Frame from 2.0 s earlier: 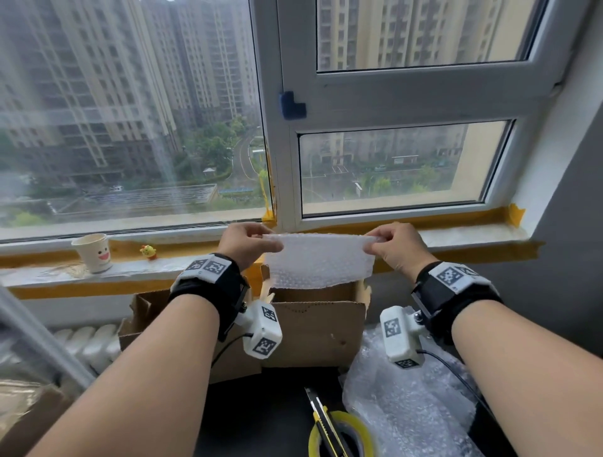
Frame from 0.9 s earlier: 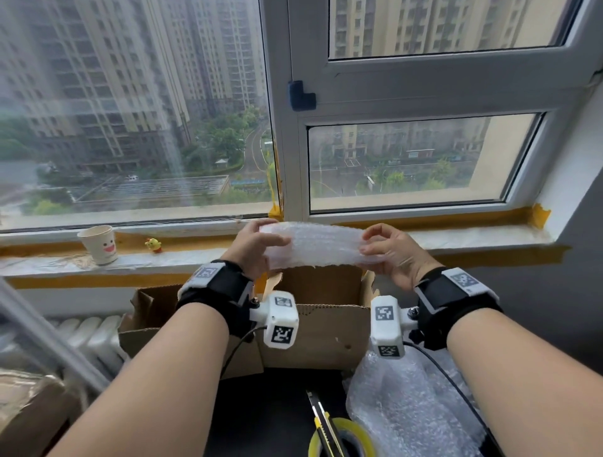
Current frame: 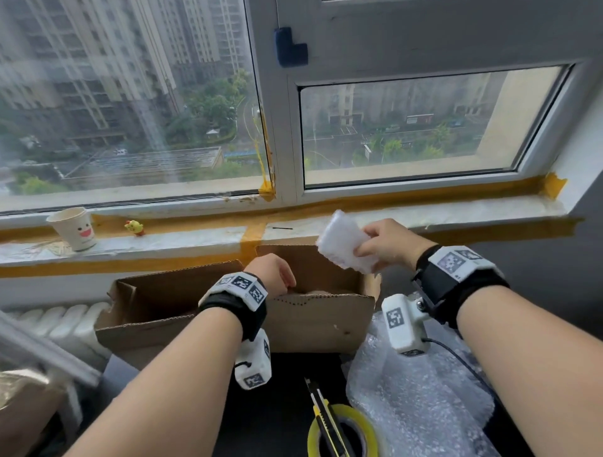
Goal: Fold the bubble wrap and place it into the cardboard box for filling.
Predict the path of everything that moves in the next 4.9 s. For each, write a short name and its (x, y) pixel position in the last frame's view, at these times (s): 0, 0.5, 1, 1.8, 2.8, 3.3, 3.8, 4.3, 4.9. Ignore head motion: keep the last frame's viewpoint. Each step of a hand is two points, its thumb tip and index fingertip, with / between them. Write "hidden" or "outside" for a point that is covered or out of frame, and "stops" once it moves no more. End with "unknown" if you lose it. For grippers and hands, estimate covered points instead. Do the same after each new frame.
bubble wrap sheet: (345, 242) (343, 288) (282, 308) (276, 311) hidden hidden hidden hidden hidden
bubble wrap sheet: (415, 388) (415, 388) (415, 388) (415, 388) (415, 388) (415, 388) (410, 380) (430, 380) (417, 271)
small open cardboard box: (318, 306) (312, 307) (312, 297) (310, 297) (322, 315) stops
left hand: (285, 286)/(297, 286) (281, 325)/(271, 291) (268, 322)/(259, 265) (261, 324)/(259, 265) (283, 267)/(288, 258) (340, 287)/(349, 291) (339, 286)/(347, 289) (338, 280)/(347, 286) (346, 284)/(368, 264)
right hand: (355, 253)/(353, 247) (344, 285)/(347, 278) (292, 300)/(297, 294) (284, 298)/(272, 300) (359, 279)/(346, 289) (424, 331)/(431, 332) (410, 373)/(425, 366) (431, 325)/(432, 330) (431, 243)/(452, 242)

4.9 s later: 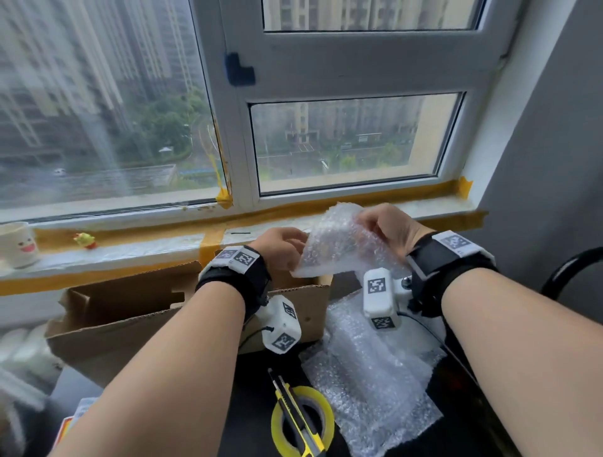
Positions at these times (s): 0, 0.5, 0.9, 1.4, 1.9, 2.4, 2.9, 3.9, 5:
bubble wrap sheet: (347, 247) (318, 245) (287, 249) (274, 238) (263, 210) (281, 231) (285, 225) (288, 269) (294, 301)
small open cardboard box: (287, 302) (287, 302) (287, 302) (287, 302) (287, 302) (287, 302) (287, 302) (270, 288) (268, 290)
left hand: (296, 269)/(313, 251) (295, 234)/(280, 223) (238, 231)/(235, 209) (242, 236)/(236, 223) (259, 217)/(256, 205) (243, 231)/(258, 226) (271, 236)/(265, 216) (261, 309)/(262, 269) (268, 315)/(262, 269)
right hand: (361, 228)/(373, 224) (352, 214)/(336, 197) (327, 238)/(338, 190) (311, 234)/(316, 223) (283, 208)/(292, 198) (304, 229)/(289, 221) (294, 231)/(300, 219) (301, 259)/(292, 266) (301, 297)/(297, 297)

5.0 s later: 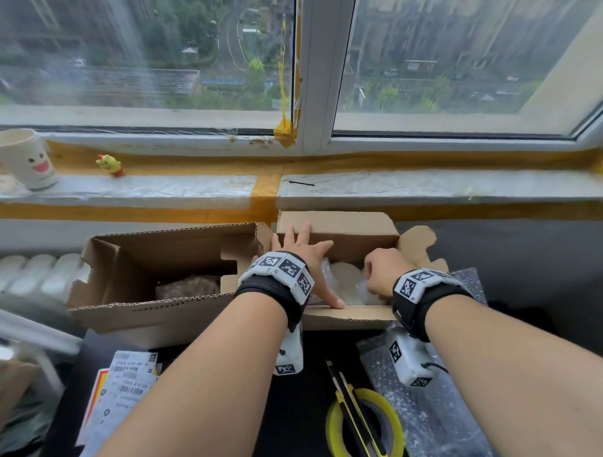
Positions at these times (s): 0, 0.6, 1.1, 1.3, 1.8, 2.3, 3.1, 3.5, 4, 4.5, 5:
bubble wrap sheet: (370, 290) (362, 289) (373, 276) (373, 276) hidden hidden hidden hidden hidden hidden hidden
bubble wrap sheet: (429, 396) (429, 396) (429, 396) (429, 396) (429, 396) (443, 372) (518, 396) (516, 330) (336, 282) (253, 269) (233, 230)
small open cardboard box: (347, 278) (349, 279) (363, 294) stops
left hand: (341, 308)/(331, 239) (334, 298)/(327, 243) (344, 259)/(338, 227) (365, 256)/(361, 225) (430, 272)/(420, 266) (418, 273)/(419, 269) (410, 244)/(429, 251) (414, 172)/(386, 214) (266, 233)/(273, 237) (197, 249)/(203, 216) (180, 224)/(185, 217)
right hand: (375, 282)/(370, 282) (371, 265)/(359, 274) (402, 241)/(387, 252) (420, 238)/(417, 247) (475, 326)/(473, 319) (440, 371)/(457, 332) (511, 324)/(519, 334) (543, 230)/(574, 252) (390, 246)/(375, 237) (318, 234)/(314, 200) (283, 228)/(277, 217)

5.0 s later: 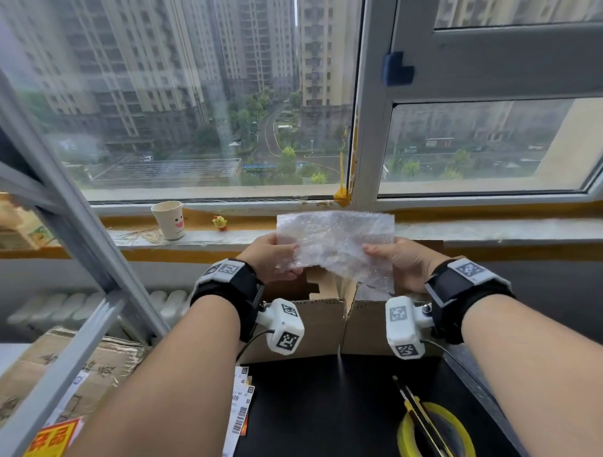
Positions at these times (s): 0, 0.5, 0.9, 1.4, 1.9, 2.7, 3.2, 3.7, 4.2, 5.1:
bubble wrap sheet: (335, 247) (330, 247) (305, 249) (281, 259) (264, 296) (249, 324) (251, 316) (257, 307) hidden hidden
long open cardboard box: (287, 316) (287, 316) (287, 316) (287, 316) (273, 308) (279, 301) (285, 302) (278, 309) (287, 310) (287, 310)
left hand: (297, 248)/(298, 244) (295, 213)/(292, 223) (287, 240)/(288, 240) (244, 263)/(244, 263) (234, 327)/(234, 278) (234, 328)/(232, 268) (229, 325)/(231, 269) (230, 310)/(225, 260) (325, 262)/(326, 235) (489, 306)/(482, 280)
right hand: (363, 249)/(355, 245) (363, 223)/(347, 244) (324, 262)/(311, 220) (287, 265)/(293, 254) (273, 298)/(277, 284) (244, 308)/(250, 308) (254, 307)/(255, 304) (273, 293)/(262, 291) (376, 255)/(360, 258) (517, 356)/(518, 334)

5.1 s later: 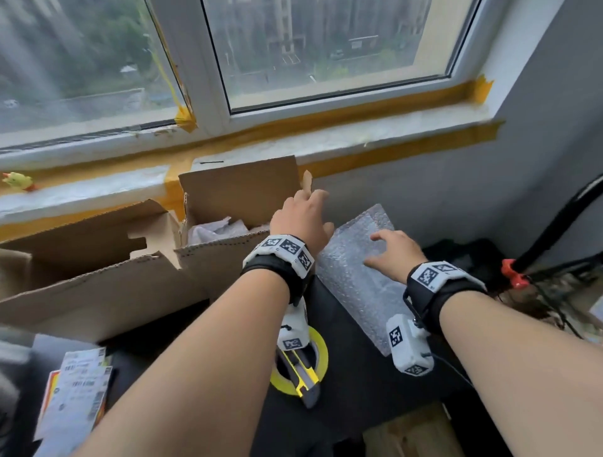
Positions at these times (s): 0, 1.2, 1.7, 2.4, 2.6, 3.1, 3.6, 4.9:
bubble wrap sheet: (363, 273) (350, 266) (325, 187) (226, 178) (203, 175) (181, 195) (150, 164) (137, 186)
left hand: (331, 220)/(326, 193) (327, 193)/(311, 170) (319, 166)/(316, 173) (127, 166)/(119, 129) (116, 163)/(63, 105) (117, 213)/(103, 190) (75, 176)/(69, 166) (65, 188)/(45, 189)
right hand: (365, 260)/(371, 238) (368, 248)/(368, 251) (336, 164)/(335, 185) (275, 178)/(251, 158) (236, 190)/(222, 149) (173, 171)/(170, 158) (114, 181)/(106, 176) (91, 180)/(102, 166)

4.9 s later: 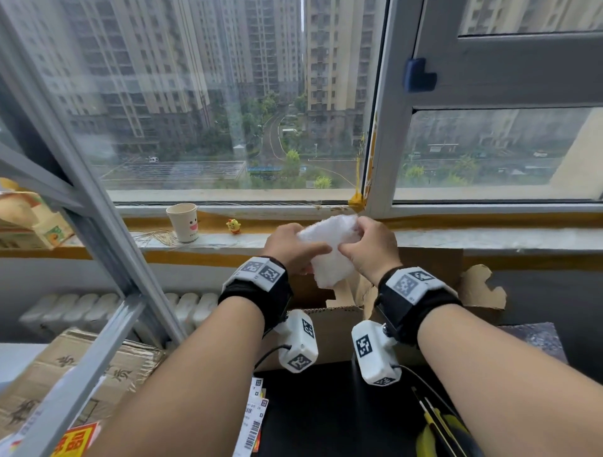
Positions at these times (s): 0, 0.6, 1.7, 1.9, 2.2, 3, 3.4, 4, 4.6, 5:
bubble wrap sheet: (331, 249) (310, 253) (304, 288) (310, 296) (302, 308) (307, 303) hidden hidden hidden hidden
long open cardboard box: (306, 320) (306, 320) (290, 308) (283, 302) (280, 301) (282, 300) (288, 301) (298, 302) stops
left hand: (331, 245)/(315, 243) (309, 233)/(307, 245) (229, 301)/(235, 271) (221, 302)/(223, 262) (220, 305)/(223, 264) (222, 303)/(226, 263) (228, 299)/(236, 268) (263, 273)/(264, 255) (433, 277)/(436, 258) (462, 289)/(452, 294)
right hand: (340, 243)/(348, 234) (317, 243)/(309, 244) (306, 277)/(317, 277) (324, 290)/(328, 284) (313, 295)/(309, 293) (307, 323)/(310, 324) (307, 302)/(305, 305) (328, 259)/(319, 263) (495, 280)/(480, 278) (523, 343)/(516, 336)

